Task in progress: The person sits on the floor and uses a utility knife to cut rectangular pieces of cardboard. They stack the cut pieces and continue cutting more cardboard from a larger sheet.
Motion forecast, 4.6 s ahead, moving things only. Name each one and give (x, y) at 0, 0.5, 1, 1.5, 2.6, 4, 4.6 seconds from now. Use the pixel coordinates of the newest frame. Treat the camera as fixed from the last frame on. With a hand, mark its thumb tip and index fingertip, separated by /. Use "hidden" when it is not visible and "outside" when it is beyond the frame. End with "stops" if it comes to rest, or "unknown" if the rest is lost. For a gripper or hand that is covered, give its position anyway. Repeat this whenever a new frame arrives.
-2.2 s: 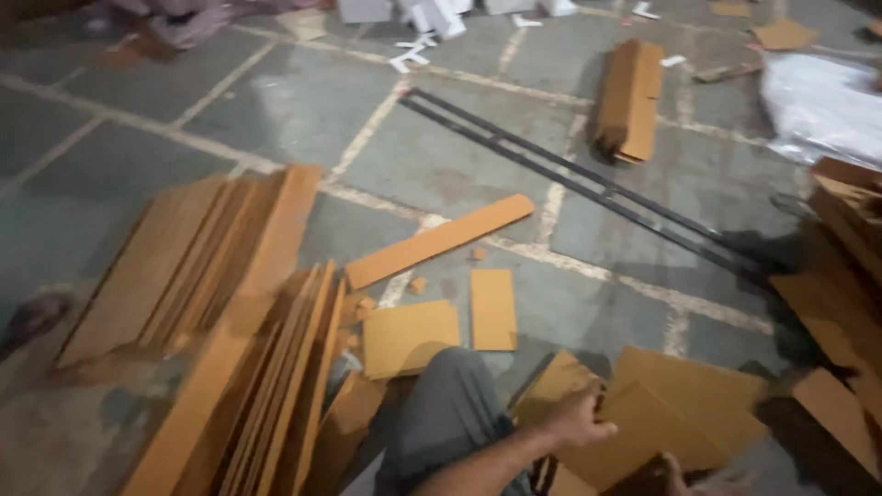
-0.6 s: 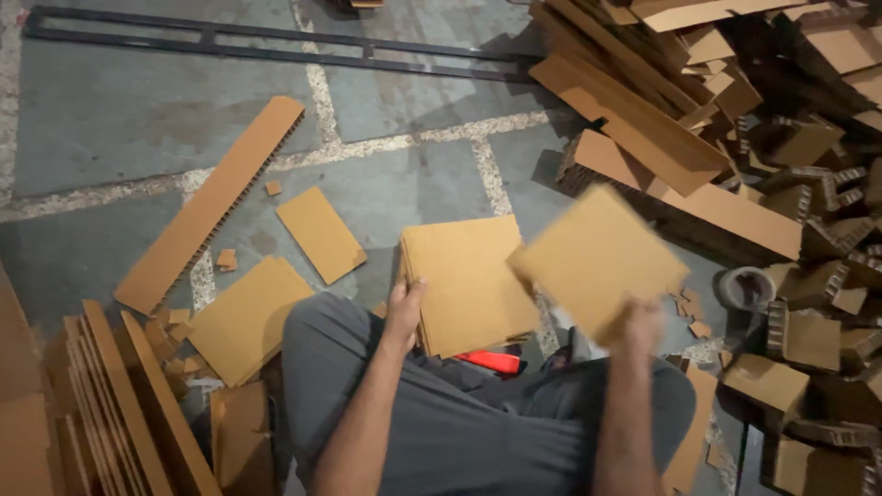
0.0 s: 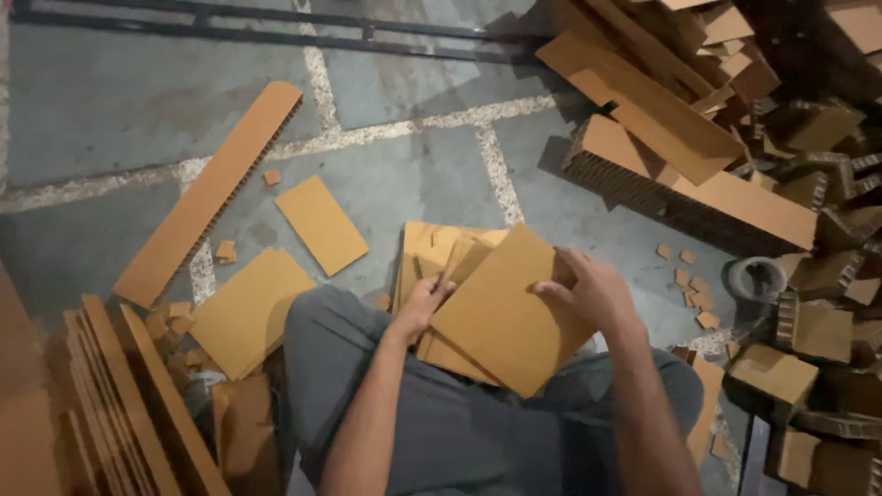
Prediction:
stack of square cardboard pieces: (507, 311) (488, 332) (541, 319) (502, 328) (506, 322) (545, 341) (549, 345)
left hand: (449, 284)/(459, 283) (444, 292)/(453, 293) (416, 267)/(426, 265) (438, 284)/(450, 279) (415, 269)/(425, 267) (490, 317)/(491, 298) (485, 315)/(495, 306)
right hand: (536, 292)/(555, 251) (518, 316)/(532, 279) (643, 344)/(654, 327) (504, 320)/(514, 271) (553, 342)/(569, 307) (578, 367)/(592, 295) (552, 360)/(576, 296)

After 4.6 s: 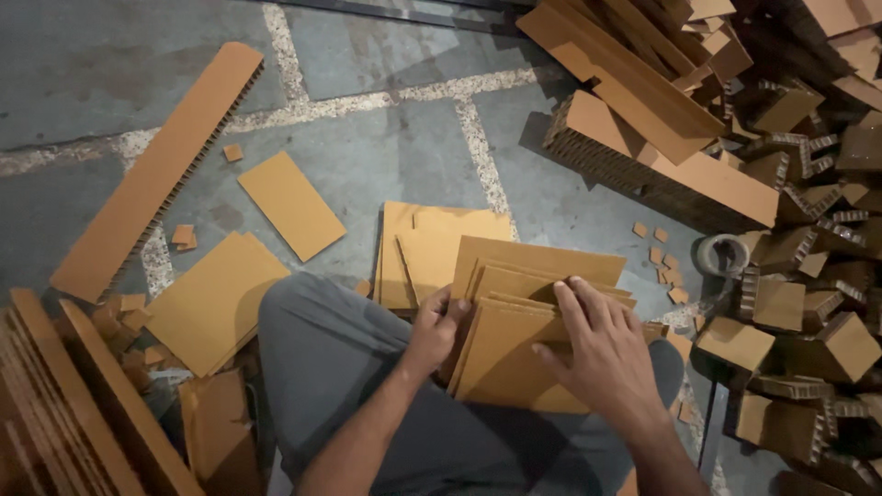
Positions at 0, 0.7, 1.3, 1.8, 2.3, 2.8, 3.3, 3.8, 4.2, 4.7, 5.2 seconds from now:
stack of square cardboard pieces: (535, 333) (512, 312) (535, 347) (545, 349) (645, 431) (712, 390) (565, 264) (594, 250) (604, 251) (733, 261) (494, 328)
square cardboard sheet: (438, 248) (438, 248) (438, 248) (438, 248) (438, 248) (500, 267) hidden hidden hidden hidden hidden
square cardboard sheet: hidden hidden hidden hidden hidden hidden (453, 263) (472, 279) (485, 293) (512, 313) (470, 269)
left hand: (466, 302)/(475, 292) (442, 278)/(448, 282) (461, 300)/(465, 311) (473, 316)/(481, 310) (468, 292)/(459, 275) (436, 255)/(423, 243) (468, 272)/(470, 266) (440, 282)/(416, 232) (448, 288)/(439, 243) (459, 318)/(454, 306) (440, 267)/(442, 267)
right hand: (540, 351)/(566, 285) (548, 435)/(562, 382) (546, 373)/(566, 314) (604, 423)/(622, 350) (678, 448)/(692, 412) (751, 419)/(786, 385) (611, 271)/(613, 255) (634, 265)/(638, 258) (640, 265)/(647, 257) (735, 295)/(708, 259) (550, 330)/(560, 292)

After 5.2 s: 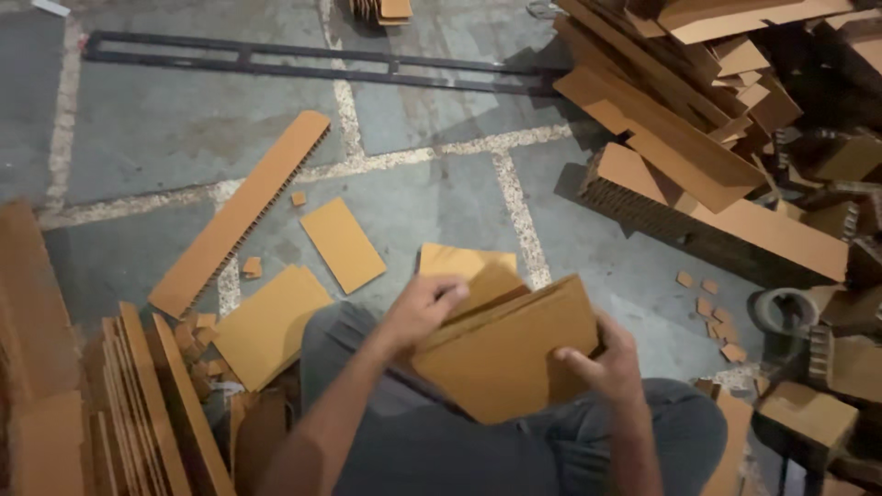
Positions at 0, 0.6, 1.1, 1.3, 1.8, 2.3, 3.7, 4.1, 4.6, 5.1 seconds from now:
stack of square cardboard pieces: (513, 351) (476, 404) (491, 436) (513, 385) (590, 270) (585, 269) (580, 270) (579, 268) (597, 274) (606, 326)
square cardboard sheet: (485, 291) (481, 358) (497, 356) hidden hidden hidden hidden hidden hidden hidden
square cardboard sheet: (466, 265) (466, 265) (466, 265) (466, 265) (466, 265) (468, 246) (482, 256) (500, 278) (493, 259) (340, 309)
left hand: (458, 289)/(461, 289) (446, 343)/(449, 340) (456, 341)/(461, 337) (449, 343)/(464, 340) (439, 282)/(409, 254) (448, 279)/(431, 262) (443, 306)/(425, 264) (455, 312)/(444, 283) (433, 285)/(434, 275) (376, 332)/(372, 307)
right hand: (567, 355)/(580, 319) (514, 422)/(530, 368) (562, 437)/(562, 415) (554, 395)/(581, 343) (595, 279)/(618, 256) (593, 282)/(616, 253) (589, 285)/(608, 259) (589, 285)/(607, 258) (609, 290)/(634, 271) (627, 346)/(631, 327)

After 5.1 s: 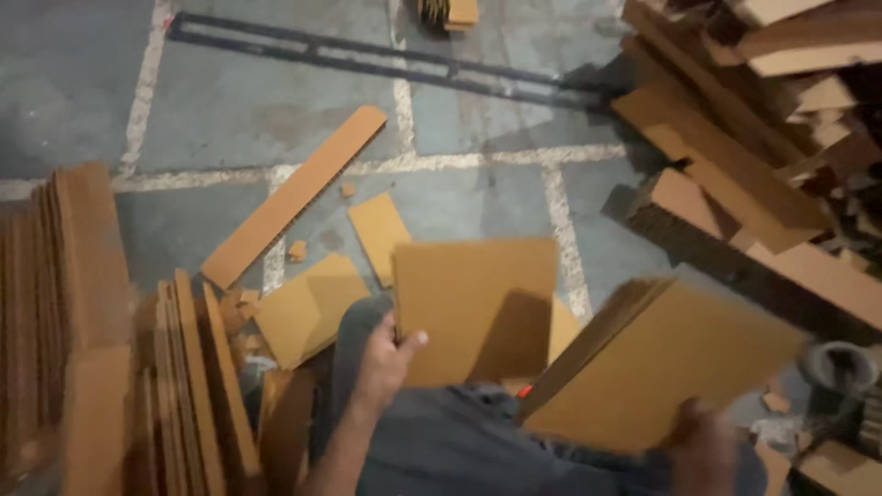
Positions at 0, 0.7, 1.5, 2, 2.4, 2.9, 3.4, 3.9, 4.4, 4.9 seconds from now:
stack of square cardboard pieces: (661, 365) (566, 380) (605, 388) (609, 377) (596, 390) (590, 382) (640, 409) (740, 349) (724, 332) (711, 338)
square cardboard sheet: (474, 310) (476, 319) (440, 276) (452, 278) (483, 312) (477, 320) (508, 331) hidden hidden hidden
square cardboard sheet: (562, 328) (562, 328) (562, 328) (562, 328) (562, 328) (562, 328) (562, 328) (562, 328) (562, 328) (524, 300)
left hand: (425, 333)/(424, 308) (441, 342)/(446, 344) (358, 314)/(373, 315) (365, 312)/(380, 306) (412, 322)/(420, 331) (453, 337)/(461, 341) (457, 334)/(470, 336) (496, 298)/(482, 281) (494, 338)/(477, 292) (484, 285)/(475, 283)
right hand: (684, 390)/(689, 371) (613, 397)/(604, 371) (627, 465)/(625, 466) (666, 420)/(660, 409) (642, 418)/(631, 392) (646, 411)/(635, 386) (677, 438)/(664, 405) (763, 408)/(750, 381) (748, 389)/(752, 370) (737, 392)/(739, 372)

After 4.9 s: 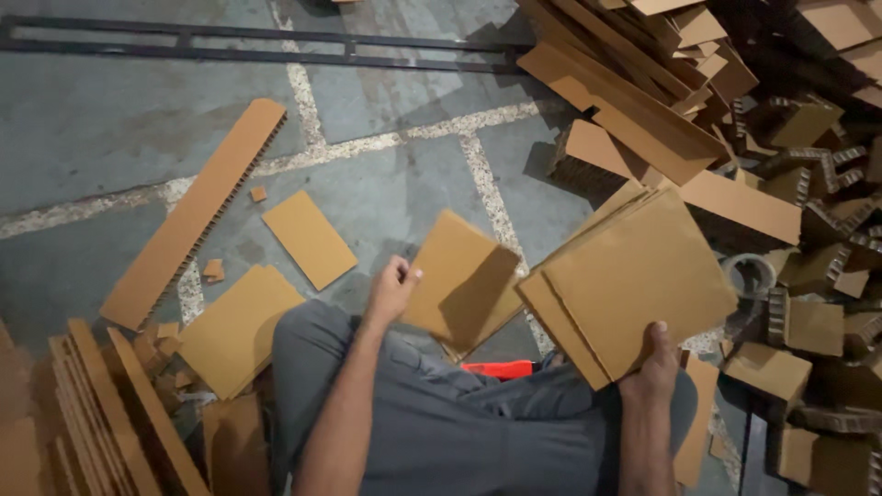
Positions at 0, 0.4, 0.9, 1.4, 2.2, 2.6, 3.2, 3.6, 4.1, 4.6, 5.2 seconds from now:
stack of square cardboard pieces: (630, 282) (556, 333) (534, 342) (582, 314) (668, 303) (648, 293) (608, 309) (571, 319) (486, 268) stops
square cardboard sheet: (459, 278) (460, 291) (442, 290) (408, 291) hidden hidden hidden hidden hidden hidden hidden
square cardboard sheet: (499, 317) (499, 317) (499, 317) (499, 317) (499, 317) (487, 295) (483, 246) (494, 275) hidden hidden hidden
left hand: (419, 271)/(411, 269) (413, 301)/(412, 289) (439, 313)/(440, 325) (393, 288)/(405, 283) (449, 294)/(432, 258) (448, 282)/(437, 274) (427, 279)/(433, 266) (464, 310)/(471, 303) (448, 292)/(422, 239) (445, 296)/(430, 258) (437, 282)/(429, 250)
right hand: (657, 327)/(657, 309) (598, 350)/(589, 325) (575, 355)/(574, 335) (620, 351)/(619, 329) (690, 348)/(673, 325) (680, 339)/(664, 316) (649, 346)/(630, 323) (613, 349)/(616, 321) (514, 297)/(533, 260) (502, 305)/(504, 291) (504, 300)/(506, 283)

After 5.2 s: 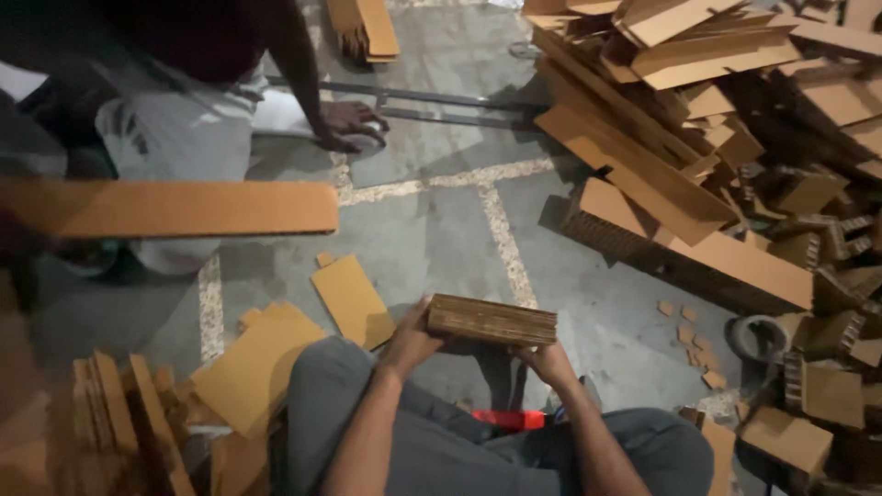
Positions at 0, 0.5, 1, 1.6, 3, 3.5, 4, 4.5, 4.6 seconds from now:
stack of square cardboard pieces: (492, 321) (493, 328) (508, 313) (496, 326) (512, 323) (515, 326) (516, 331) (505, 308) (509, 309)
left hand: (451, 331)/(444, 299) (441, 332)/(441, 300) (449, 339)/(443, 310) (470, 344)/(445, 280) (474, 339)/(467, 309) (441, 323)/(433, 298) (440, 324)/(434, 299) (460, 325)/(455, 292) (461, 327)/(453, 291)
right hand: (514, 352)/(517, 335) (515, 351)/(515, 340) (537, 340)/(554, 309) (515, 344)/(527, 309) (540, 340)/(560, 309) (517, 324)/(531, 309) (516, 333)/(532, 316) (534, 328)/(544, 303) (531, 335)/(542, 310)

